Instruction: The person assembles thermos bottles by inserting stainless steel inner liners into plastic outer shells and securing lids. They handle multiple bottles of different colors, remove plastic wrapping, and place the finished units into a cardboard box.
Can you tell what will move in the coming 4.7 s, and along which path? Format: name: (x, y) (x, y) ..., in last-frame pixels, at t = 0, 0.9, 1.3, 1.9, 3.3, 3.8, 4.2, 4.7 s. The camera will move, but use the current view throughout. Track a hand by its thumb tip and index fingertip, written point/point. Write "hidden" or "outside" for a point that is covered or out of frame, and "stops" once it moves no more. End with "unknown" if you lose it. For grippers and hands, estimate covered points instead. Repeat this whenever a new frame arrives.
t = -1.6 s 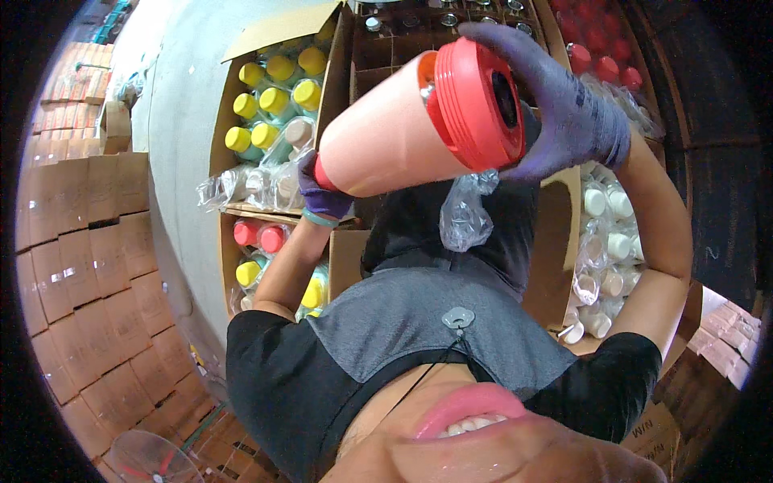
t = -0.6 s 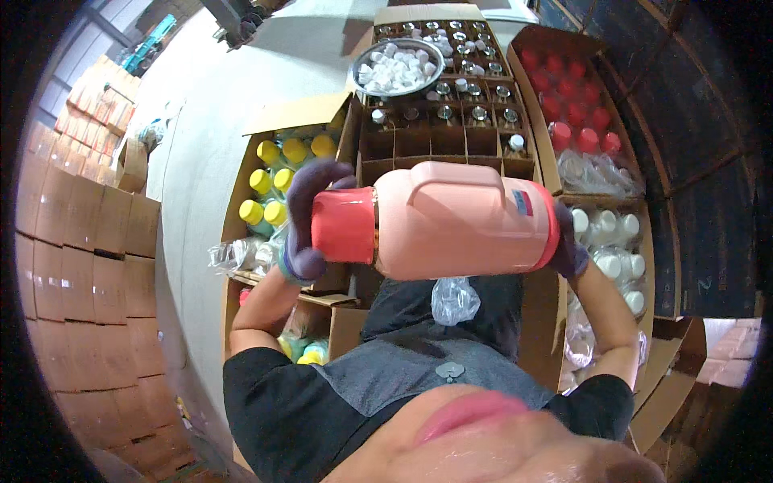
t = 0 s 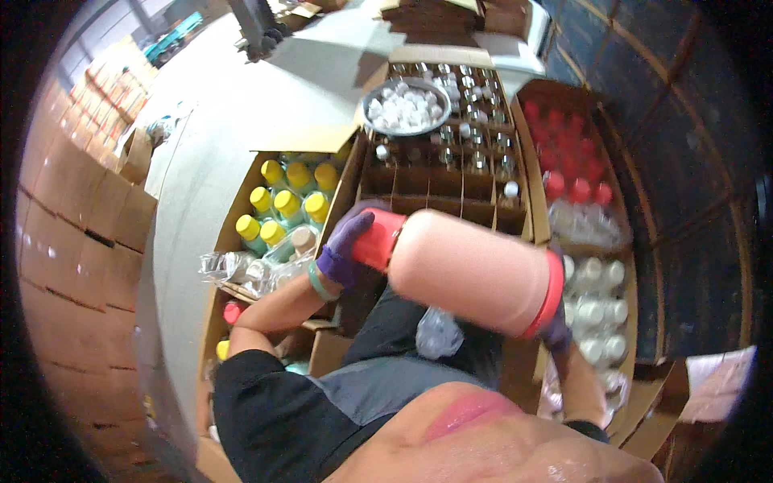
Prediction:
pink thermos with red cap and base: (459, 268) (474, 249) (463, 243) (445, 256) (452, 270) (441, 273) (453, 267) (435, 271)
left hand: (368, 222)/(390, 211) (368, 216)/(376, 191) (345, 194)/(371, 182) (345, 201)/(372, 193) (303, 211)/(332, 194) (328, 228)/(347, 193) (326, 224)/(342, 207) (343, 251)/(367, 245)
right hand: (520, 344)/(557, 260) (540, 298)/(537, 243) (530, 284)/(527, 234) (529, 273)/(523, 235) (521, 324)/(547, 244) (509, 281)/(504, 249) (533, 276)/(533, 234) (512, 290)/(508, 259)

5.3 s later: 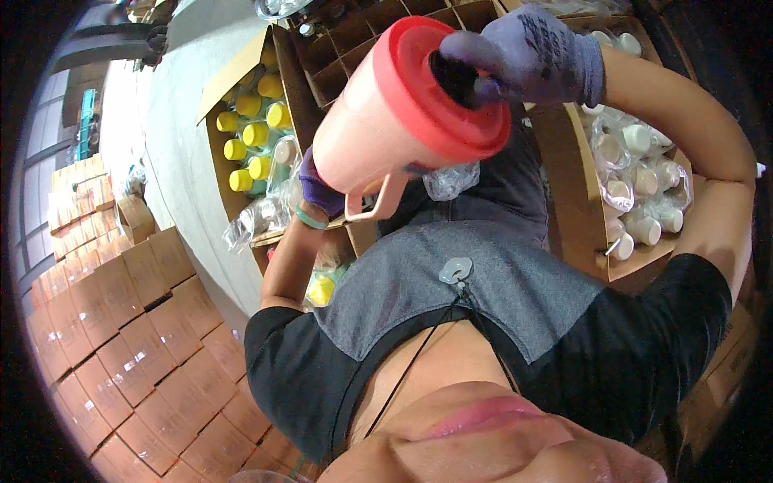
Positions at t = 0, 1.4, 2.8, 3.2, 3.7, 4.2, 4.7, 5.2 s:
pink thermos with red cap and base: (399, 111) (313, 208) (215, 206) (231, 210) (382, 171) (398, 174) (390, 167) (345, 135)
two-pronged metal wrench: hidden hidden (612, 270) (605, 254) (519, 110) (484, 134) (506, 143) (478, 60)
left hand: (320, 142)/(343, 124) (324, 182)/(336, 181) (338, 159)/(360, 157) (339, 171)/(369, 164) (346, 197)/(346, 167) (328, 197)/(348, 177) (283, 193)/(296, 173) (226, 220)/(231, 181)
right hand: (471, 89)/(461, 59) (471, 29)/(471, 24) (568, 300)/(573, 291) (602, 261)/(610, 250) (529, 118)/(523, 96) (487, 118)/(490, 109) (505, 135)/(488, 114) (470, 59)/(475, 60)

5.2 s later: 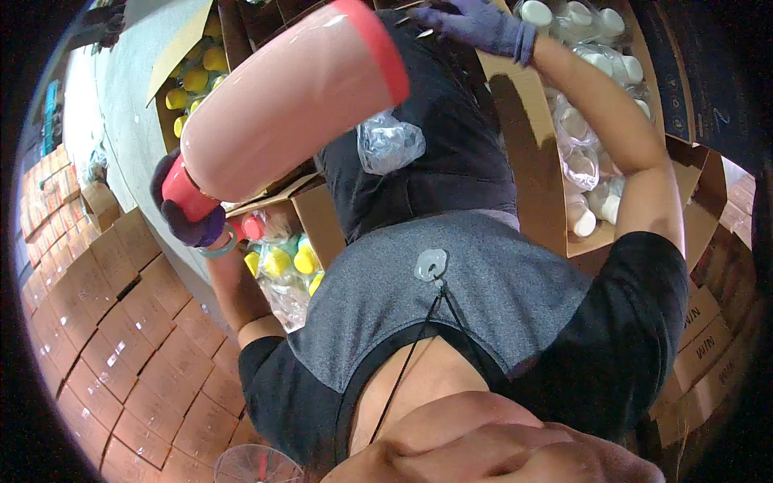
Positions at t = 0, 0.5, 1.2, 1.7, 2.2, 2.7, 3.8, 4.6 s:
pink thermos with red cap and base: (284, 106) (219, 146) (341, 122) (325, 89) (249, 151) (270, 224) (291, 220) (291, 220)
clear plastic bag: (390, 142) (390, 142) (421, 91) (293, 121) (263, 156) (277, 217) hidden hidden
two-pronged metal wrench: (423, 24) hidden hidden hidden hidden (524, 47) stops
left hand: (162, 214)/(166, 172) (212, 207)/(196, 199) (239, 172)/(243, 152) (244, 167)/(257, 147) (205, 215)/(206, 203) (272, 234)/(253, 224) (240, 154)/(239, 161) (223, 147)/(222, 148)
right hand: (414, 23)/(422, 24) (479, 34)/(495, 22) (438, 36)/(430, 33) (326, 185)/(296, 191) (349, 190)/(312, 177) (339, 146)/(314, 134) (405, 62)/(393, 45) (396, 64)/(385, 46)

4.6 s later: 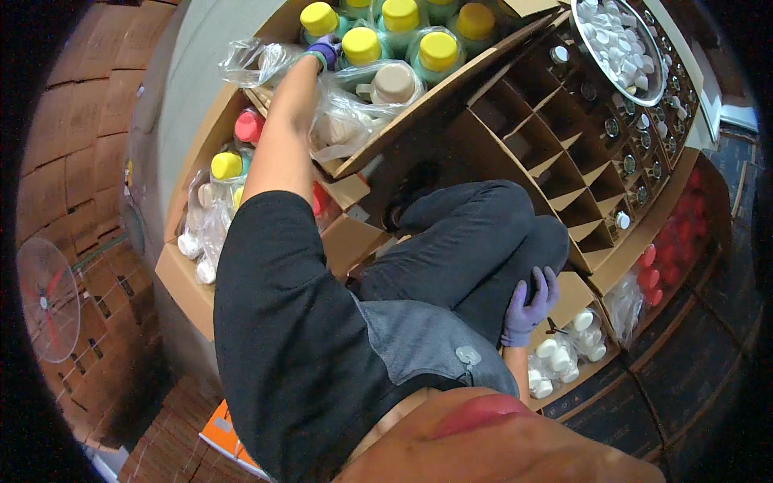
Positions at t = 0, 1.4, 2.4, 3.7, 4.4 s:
teal thermos with yellow cap and base: (361, 52) (497, 294) (499, 320) (485, 270) (495, 319)
clear plastic wrapping bag: (354, 69) (543, 293) (530, 336) (467, 367) hidden
left hand: (344, 45)/(340, 41) (499, 381)/(565, 300) (433, 356)/(503, 348) (385, 200)/(426, 202) (416, 330)/(454, 251)
right hand: (524, 284)/(539, 270) (531, 331)/(544, 306) (536, 368)/(553, 345) (514, 370)/(606, 336) (548, 370)/(551, 310)

